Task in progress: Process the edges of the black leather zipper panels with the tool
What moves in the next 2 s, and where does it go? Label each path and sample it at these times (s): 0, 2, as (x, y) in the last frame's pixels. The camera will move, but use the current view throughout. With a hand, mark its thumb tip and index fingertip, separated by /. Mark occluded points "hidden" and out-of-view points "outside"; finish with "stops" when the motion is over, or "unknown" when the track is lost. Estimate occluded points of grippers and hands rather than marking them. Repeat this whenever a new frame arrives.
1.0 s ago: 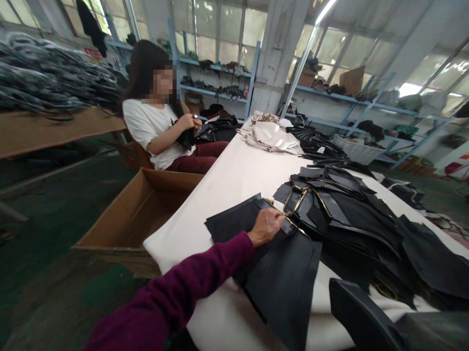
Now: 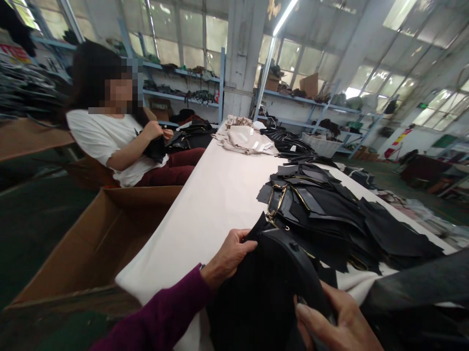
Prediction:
stack of black zipper panels: (253, 292) (230, 239)
left hand: (262, 248)/(268, 242) (229, 284)/(238, 271)

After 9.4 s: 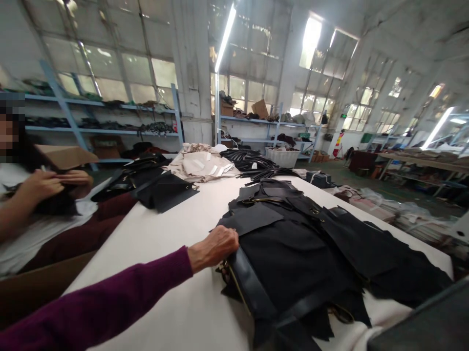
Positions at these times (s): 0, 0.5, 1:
stack of black zipper panels: (282, 268) (209, 326) (199, 326)
left hand: (228, 240)/(230, 246) outside outside

